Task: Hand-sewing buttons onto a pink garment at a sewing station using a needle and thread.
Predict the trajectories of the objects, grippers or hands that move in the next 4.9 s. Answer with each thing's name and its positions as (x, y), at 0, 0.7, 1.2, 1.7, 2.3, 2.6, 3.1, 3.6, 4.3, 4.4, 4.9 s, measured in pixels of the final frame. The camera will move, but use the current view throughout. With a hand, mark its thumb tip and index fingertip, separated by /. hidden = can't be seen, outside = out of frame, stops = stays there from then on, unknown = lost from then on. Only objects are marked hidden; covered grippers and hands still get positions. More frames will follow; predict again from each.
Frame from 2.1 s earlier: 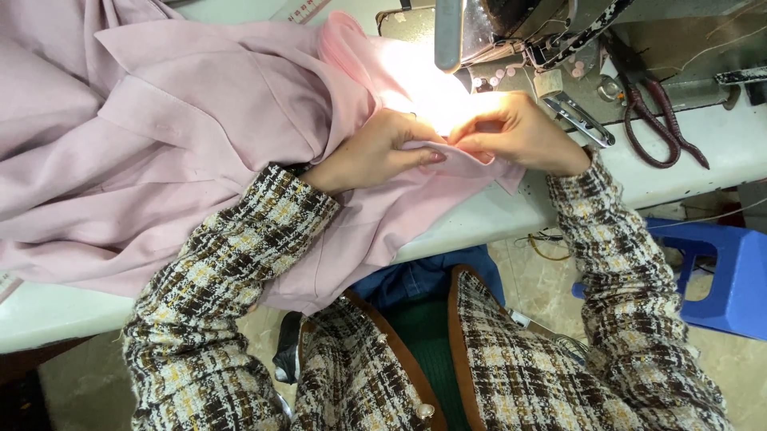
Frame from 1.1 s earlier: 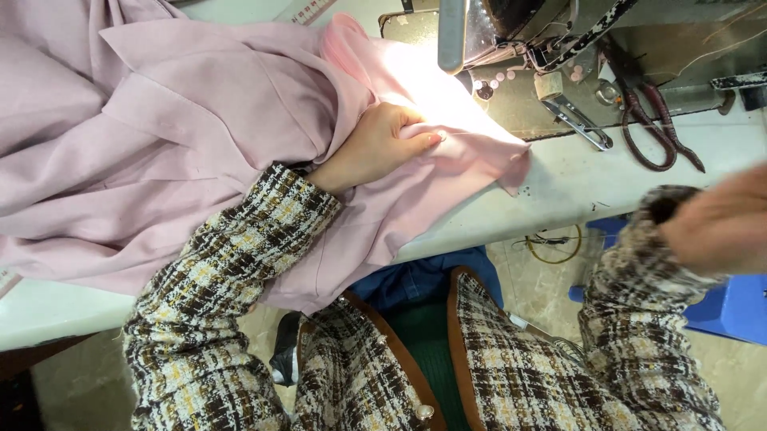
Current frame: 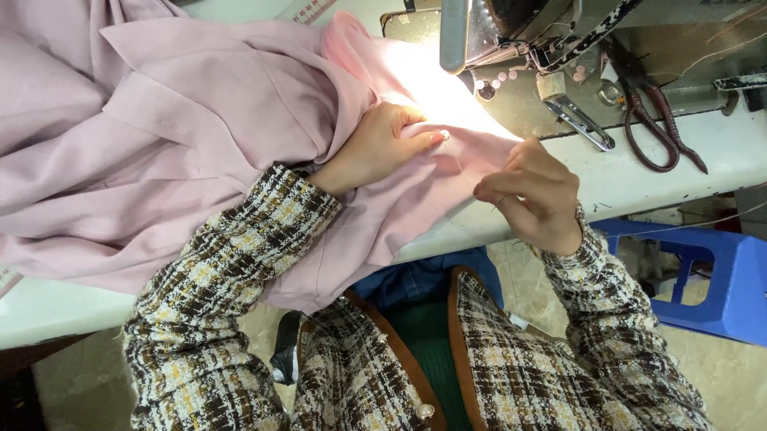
sewing needle with thread: (472, 192) (450, 142) (449, 146) (449, 144) (447, 150) (472, 135) (471, 126) (493, 121) (451, 146) (463, 145) (473, 140)
left hand: (431, 138)/(414, 148) (428, 137)/(418, 145) (428, 137)/(420, 143) (429, 137)/(423, 142) (439, 147)/(441, 147) (443, 140)/(447, 147) (448, 152)/(449, 158) (452, 157)/(457, 159) (440, 151)/(455, 145) (444, 152)/(459, 145) (443, 140)/(457, 146)
right hand: (473, 187)/(476, 191) (464, 151)/(460, 148) (459, 156)/(455, 153) (458, 155)/(454, 151) (443, 157)/(455, 154) (491, 134)/(483, 129) (470, 126)/(472, 127) (504, 106)/(505, 120) (474, 144)/(462, 156) (468, 154)/(461, 163) (476, 137)/(466, 141)

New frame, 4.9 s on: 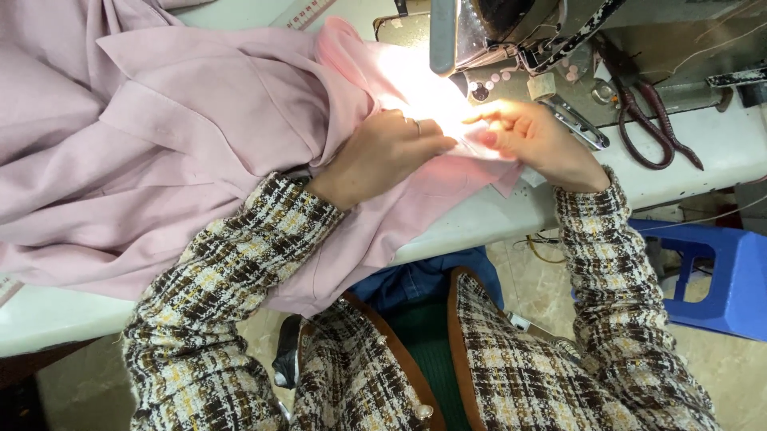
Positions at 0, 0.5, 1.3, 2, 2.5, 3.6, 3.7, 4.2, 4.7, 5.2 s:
sewing needle with thread: (467, 140) (459, 146) (613, 63) (678, 57) (545, 132) (582, 155) (582, 155) (582, 155) (582, 155) hidden
metal thread snips: (574, 121) (574, 121) (574, 121) (574, 121) (574, 121) (623, 128) (622, 132) (647, 135) (632, 117) (630, 117)
left hand: (438, 141)/(452, 147) (444, 146)/(451, 151) (440, 143)/(454, 137) (443, 141)/(427, 151) (427, 121)/(432, 134) (400, 100)/(410, 123) (399, 100)/(410, 121) (400, 95)/(403, 121) (412, 109)/(401, 114) (422, 121)/(423, 128)
right hand: (471, 137)/(461, 141) (464, 161)/(460, 155) (621, 55)/(618, 58) (681, 55)/(680, 53) (562, 122)/(549, 124) (621, 140)/(640, 129) (605, 154)/(637, 126) (624, 147)/(648, 113) (616, 131)/(594, 136) (616, 138)/(619, 117)

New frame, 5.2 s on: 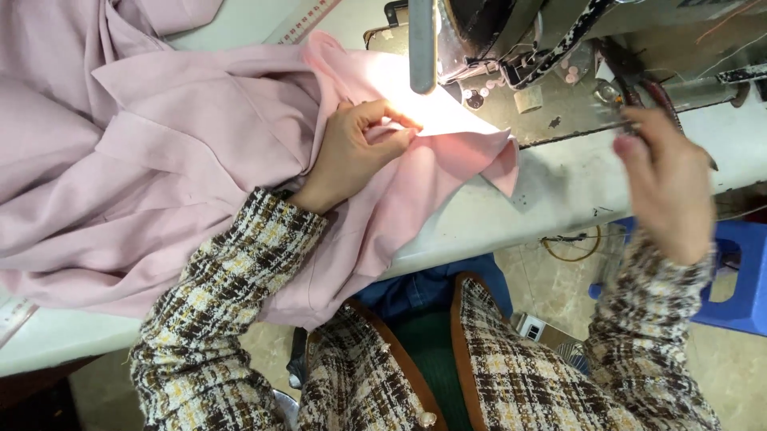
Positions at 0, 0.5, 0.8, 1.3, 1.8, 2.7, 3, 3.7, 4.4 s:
metal thread snips: (623, 120) (448, 155) (442, 142) (438, 138) (452, 136) (570, 102) stops
left hand: (412, 129)/(413, 136) (415, 134)/(415, 115) (414, 137)/(415, 119) (413, 135)/(416, 119) (416, 135)/(417, 118) (420, 125)/(401, 150) (420, 126)/(375, 146) (403, 107)/(377, 132) (398, 98)/(375, 129)
right hand: (619, 138)/(621, 115) (448, 174)/(466, 161) (440, 161)/(462, 155) (435, 156)/(459, 155) (450, 152)/(468, 152) (563, 111)/(575, 94) (519, 208)/(508, 182) (560, 158)/(559, 144) (539, 147)/(539, 131)

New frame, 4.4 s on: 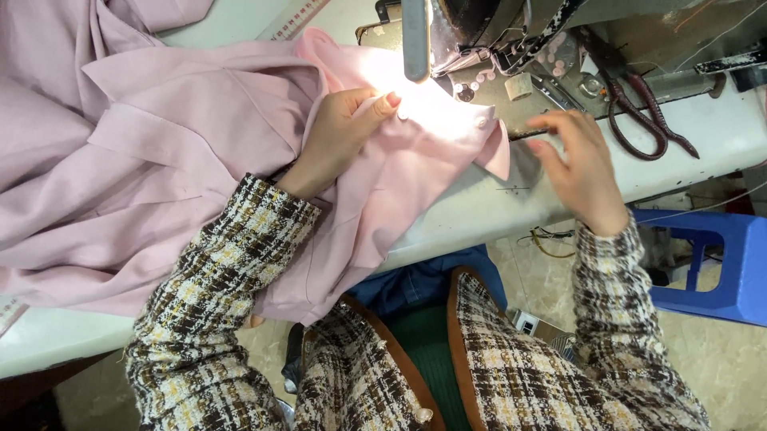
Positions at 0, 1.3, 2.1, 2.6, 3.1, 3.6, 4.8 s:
sewing needle with thread: (513, 188) (697, 96) (706, 93) (613, 108) (523, 123) (436, 138) (432, 136)
metal thread snips: (556, 96) (621, 113) (565, 106) stops
left hand: (391, 96)/(369, 127) (392, 91)/(396, 94) (405, 109)/(385, 129) (393, 109)/(392, 121) (408, 137)/(426, 131) (413, 135)/(410, 118) (411, 135)/(406, 102)
right hand: (529, 144)/(528, 128) (716, 89)/(713, 92) (721, 88)/(712, 92) unknown

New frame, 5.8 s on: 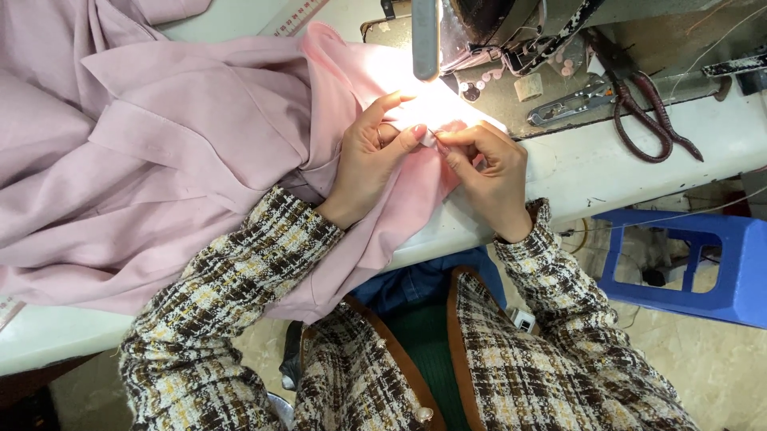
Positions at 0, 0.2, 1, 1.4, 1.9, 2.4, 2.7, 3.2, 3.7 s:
sewing needle with thread: (433, 134) (433, 134) (434, 135) (433, 135) (425, 129) (414, 229) (444, 178) (468, 137) (584, 175)
left hand: (416, 129)/(410, 97) (416, 130)/(409, 98) (418, 132)/(411, 104) (419, 133)/(412, 108) (424, 143)/(421, 118) (416, 131)/(403, 112) (415, 131)/(400, 112) (420, 132)/(406, 115) (427, 135)/(411, 128)
right hand: (440, 146)/(439, 140) (442, 148)/(440, 141) (447, 147)/(437, 140) (437, 143)/(439, 139) (431, 132)/(431, 126) (428, 233)/(414, 236) (444, 191)/(444, 194) (468, 138)/(479, 121) (644, 135)/(639, 142)

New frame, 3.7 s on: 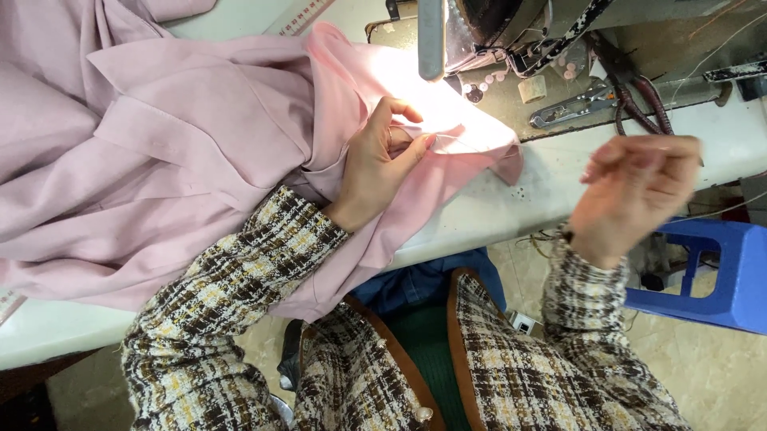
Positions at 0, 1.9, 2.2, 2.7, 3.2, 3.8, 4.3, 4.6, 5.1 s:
sewing needle with thread: (586, 177) hidden (493, 124) (463, 135) (477, 133) (621, 98) (481, 152) (447, 133) (442, 130)
right hand: (645, 138)/(641, 145) outside/(760, 132) (499, 125)/(501, 114) (470, 131)/(468, 135) (480, 130)/(476, 131) (634, 95)/(626, 99) (502, 146)/(493, 149) (465, 133)/(461, 136) (455, 134)/(455, 136)

